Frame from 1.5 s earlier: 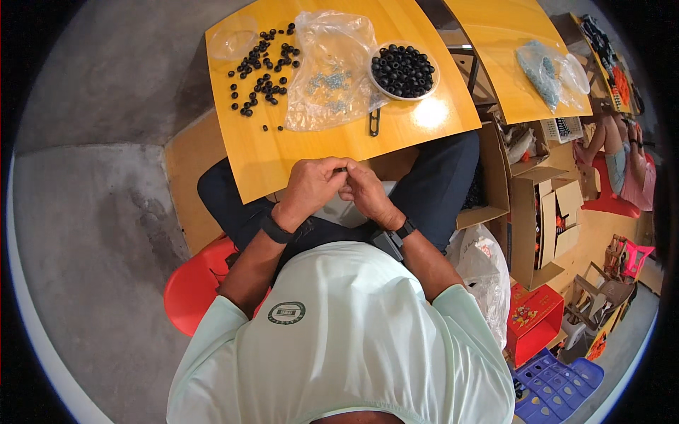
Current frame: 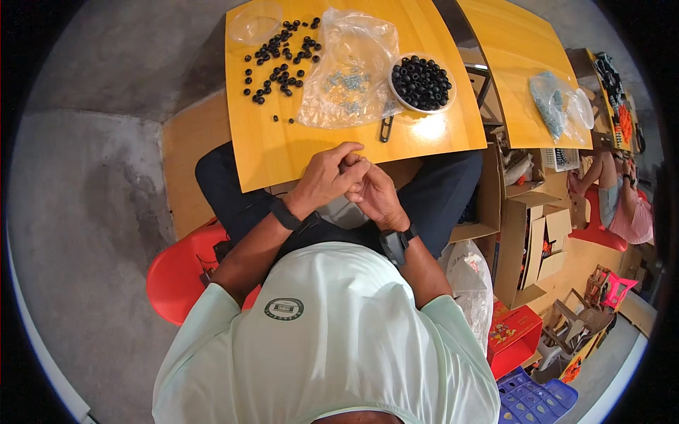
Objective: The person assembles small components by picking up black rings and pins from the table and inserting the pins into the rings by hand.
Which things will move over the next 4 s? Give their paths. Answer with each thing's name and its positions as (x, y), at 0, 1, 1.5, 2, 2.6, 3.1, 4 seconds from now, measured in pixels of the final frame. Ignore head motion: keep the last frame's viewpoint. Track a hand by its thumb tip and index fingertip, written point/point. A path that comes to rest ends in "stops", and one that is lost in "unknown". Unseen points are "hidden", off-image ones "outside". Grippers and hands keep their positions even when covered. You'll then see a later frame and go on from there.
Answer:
black plastic ring: hidden hidden hidden hidden hidden (358, 147) (406, 152)
left hand: (361, 166)/(355, 155) (369, 159)/(363, 160) (352, 142)/(354, 145) (339, 136)/(342, 143) (338, 137)/(342, 141) (311, 133)/(316, 139) (303, 130)/(310, 138)
right hand: (364, 159)/(346, 163) (355, 167)/(343, 168) (340, 155)/(330, 151) (329, 151)/(319, 149) (331, 150)/(321, 151) (367, 143)/(350, 142) (418, 152)/(403, 141)

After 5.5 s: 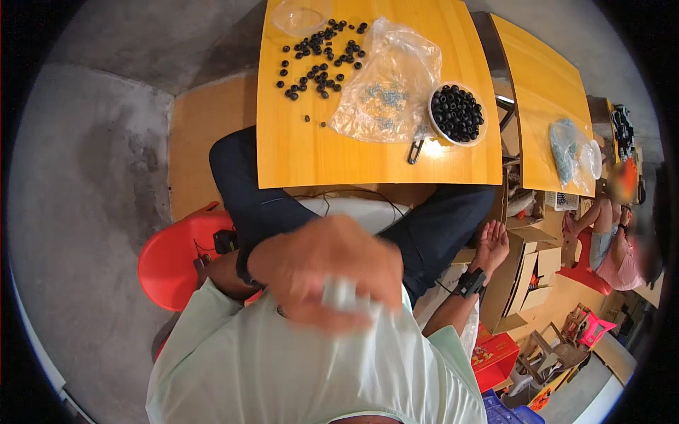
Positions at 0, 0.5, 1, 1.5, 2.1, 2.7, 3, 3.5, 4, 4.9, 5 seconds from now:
black plastic ring: (325, 95) (325, 95) (325, 95) (334, 109) (357, 162) (359, 173) (357, 173) (387, 153) stops
left hand: (373, 302)/(378, 301) (306, 125)/(304, 115) (324, 103)/(315, 97) (329, 113)/(326, 110) (351, 168)/(359, 152) (357, 180)/(361, 166) (357, 181)/(358, 168) (324, 129)/(318, 119) (372, 121)/(370, 116) (372, 115)/(370, 112) (376, 132)/(374, 129)
right hand: (506, 234)/(501, 224) (445, 171)/(429, 162) (382, 147)/(367, 148) (376, 149)/(364, 148) (363, 164)/(357, 156) (368, 169)/(354, 175) (369, 168)/(353, 177) (393, 152)/(381, 155) stops

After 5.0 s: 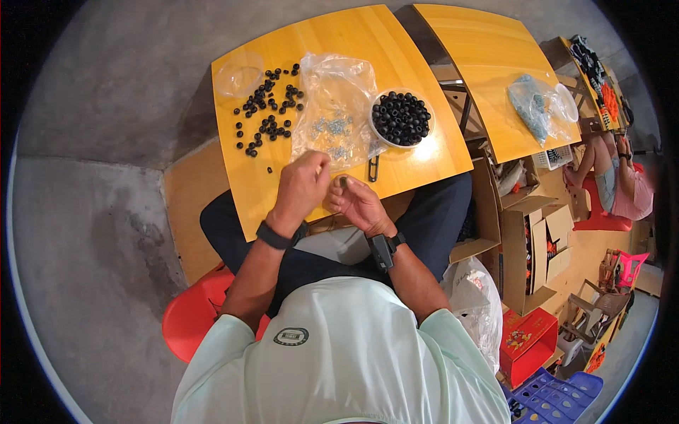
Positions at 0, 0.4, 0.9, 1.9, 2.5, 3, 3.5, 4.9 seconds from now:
small black pin: (283, 172) (283, 172) (283, 172) (283, 172) (283, 172) (315, 182) (323, 190) (331, 189)
left hand: (326, 166)/(324, 163) (332, 185)/(331, 182) (337, 190)/(340, 183) (343, 194)/(341, 185) (289, 175)/(283, 168) (317, 189)/(318, 181) (321, 195)/(322, 188) (330, 191)/(336, 182)

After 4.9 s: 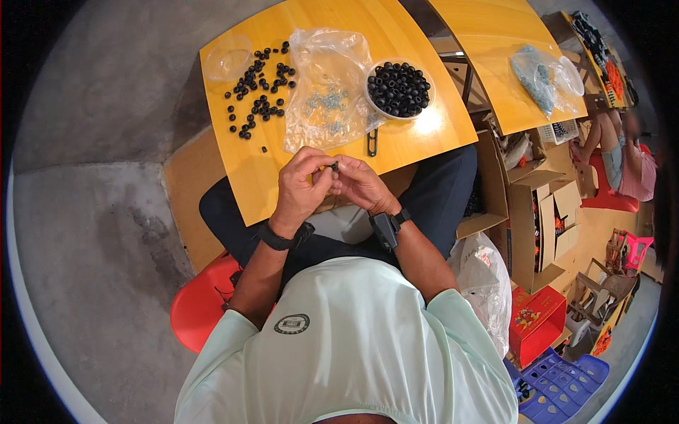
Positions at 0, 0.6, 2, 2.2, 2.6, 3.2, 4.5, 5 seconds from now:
left hand: (328, 169)/(333, 159) (327, 171)/(332, 160) (326, 170)/(330, 161) (327, 170)/(332, 160) (328, 171)/(333, 160) (328, 172)/(333, 163) (323, 160)/(325, 157) (345, 162)/(340, 169)
right hand: (342, 162)/(332, 168) (341, 162)/(333, 168) (341, 163)/(329, 168) (340, 163)/(331, 169) (338, 162)/(328, 169) (329, 166)/(317, 171) (345, 158)/(333, 163) (332, 172)/(324, 175)

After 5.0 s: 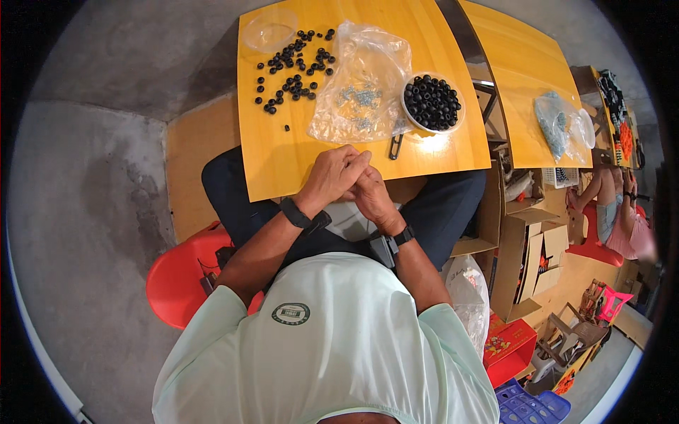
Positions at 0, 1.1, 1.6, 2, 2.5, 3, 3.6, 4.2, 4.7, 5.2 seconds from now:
left hand: (365, 159)/(356, 165) (344, 149)/(347, 157) (333, 142)/(339, 151) (336, 136)/(337, 129) (336, 159)/(336, 145) (336, 165)/(336, 151) (334, 164)/(335, 153) (338, 166)/(340, 154) (343, 153)/(343, 153) (341, 156)/(345, 166)
right hand: (350, 166)/(341, 166) (336, 164)/(324, 165) (328, 157)/(317, 157) (346, 133)/(326, 132) (353, 146)/(328, 139) (350, 151)/(323, 150) (349, 153)/(325, 151) (351, 157)/(327, 156) (332, 164)/(320, 163) (327, 175)/(320, 170)

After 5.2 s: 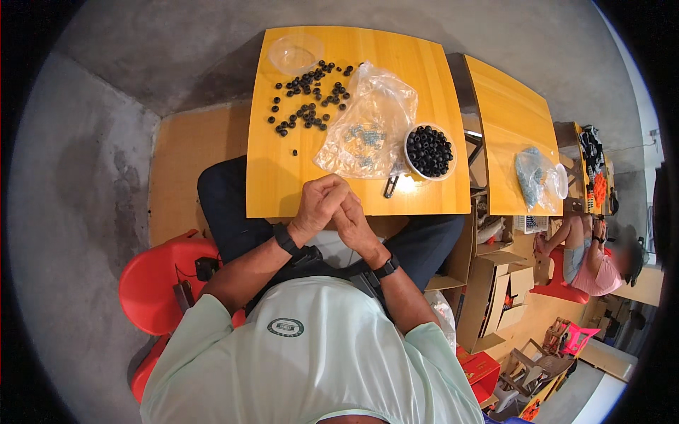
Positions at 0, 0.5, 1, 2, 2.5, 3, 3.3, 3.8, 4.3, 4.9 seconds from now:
black plastic ring: hidden (350, 187) (362, 186) (388, 209) hidden hidden hidden hidden hidden hidden
small black pin: (295, 153) (295, 153) (295, 153) (295, 153) (295, 153) (295, 153) (295, 153) hidden hidden (324, 167)
left hand: (346, 188)/(347, 197) (342, 177)/(348, 183) (319, 173)/(317, 178) (323, 170)/(315, 176) (320, 166)/(310, 174) (322, 169)/(318, 172) (300, 151)/(295, 146) (298, 150)/(294, 149) (300, 153)/(298, 156) (324, 166)/(324, 159)
right hand: (330, 203)/(323, 197) (355, 186)/(340, 189) (372, 183)/(355, 181) (398, 210)/(384, 203) (478, 239)/(473, 233) (472, 252)/(467, 250) (463, 252)/(459, 253) (469, 231)/(465, 226) (377, 197)/(367, 197) (375, 184)/(366, 187)

